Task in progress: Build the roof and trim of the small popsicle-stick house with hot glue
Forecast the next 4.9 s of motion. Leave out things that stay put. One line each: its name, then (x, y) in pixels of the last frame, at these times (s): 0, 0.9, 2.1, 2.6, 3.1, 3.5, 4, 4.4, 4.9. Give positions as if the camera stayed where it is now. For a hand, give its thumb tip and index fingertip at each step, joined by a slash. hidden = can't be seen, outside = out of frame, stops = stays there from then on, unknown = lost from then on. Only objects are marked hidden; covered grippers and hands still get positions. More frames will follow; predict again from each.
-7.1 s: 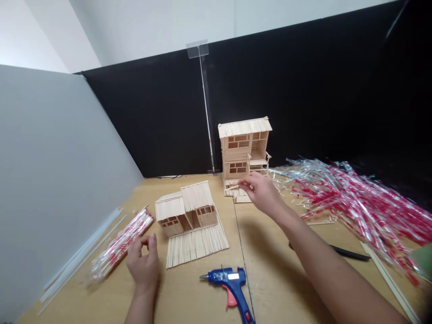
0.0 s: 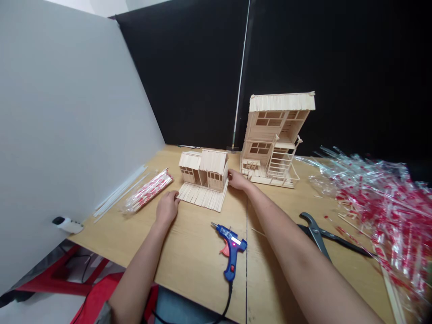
small popsicle-stick house: (203, 178) (210, 185) stops
black cutting pliers: (319, 236) (319, 236) (319, 236) (319, 236) (319, 236) (319, 236) (322, 238) (306, 249) (263, 286)
short thin wooden stick: (258, 231) hidden (259, 232) (255, 232) (251, 224) (250, 237) (232, 240) (249, 249) (254, 258)
left hand: (178, 198)/(179, 194) (182, 186)/(187, 183) (174, 187)/(174, 182) (176, 189)/(176, 185) unknown
right hand: (228, 183)/(223, 174) (233, 206)/(230, 199) (269, 246)/(267, 241) (271, 236)/(264, 232) (260, 233)/(260, 228) (253, 241)/(250, 236) (319, 260)/(332, 226) (312, 278)/(304, 251) (263, 319)/(256, 301)

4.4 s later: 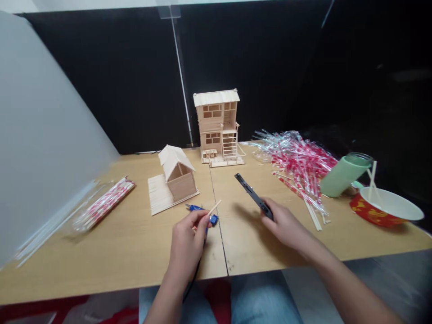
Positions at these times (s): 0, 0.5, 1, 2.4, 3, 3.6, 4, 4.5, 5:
black cutting pliers: (257, 199) (230, 234) (232, 231) (259, 204) stops
short thin wooden stick: (213, 209) (217, 213) (219, 214) (183, 194) (172, 181) (172, 178) stops
left hand: (208, 216)/(212, 217) (212, 220)/(216, 226) (214, 220)/(216, 226) (185, 195)/(186, 195) (170, 183)/(166, 178) stops
right hand: (263, 215)/(255, 200) (232, 255)/(227, 249) (231, 249)/(235, 256) (186, 200)/(183, 195) (177, 180)/(177, 182) (176, 178)/(177, 179) (175, 177)/(176, 179) (175, 177)/(176, 179) (178, 176)/(178, 177)

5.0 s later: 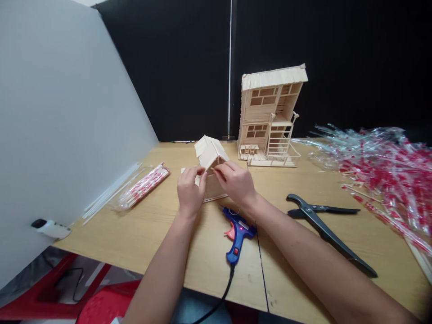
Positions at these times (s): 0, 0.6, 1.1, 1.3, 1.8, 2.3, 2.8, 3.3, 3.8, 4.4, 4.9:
small popsicle-stick house: (209, 164) (209, 164) (209, 164) (209, 164) (209, 164) (209, 164) (210, 170) (207, 170) (201, 173) stops
short thin wooden stick: (210, 170) (209, 170) (209, 170) (209, 169) (212, 169) (232, 158) (230, 161) (228, 162) (225, 159) (227, 154) hidden
left hand: (206, 173)/(205, 171) (206, 173)/(205, 171) (206, 173)/(205, 171) (206, 173)/(206, 171) (206, 173)/(206, 172) (205, 174)/(205, 172) (202, 180)/(201, 176) (203, 179)/(201, 176) (206, 184)/(203, 182) (197, 182)/(192, 180) (184, 187)/(180, 189)
right hand: (216, 170)/(215, 171) (215, 171)/(213, 171) (215, 171)/(213, 171) (215, 171)/(213, 171) (217, 171)/(215, 171) (234, 155)/(234, 157) (230, 158)/(233, 161) (228, 161)/(231, 163) (226, 165)/(231, 167) (230, 157)/(232, 161) (234, 181)/(236, 181)

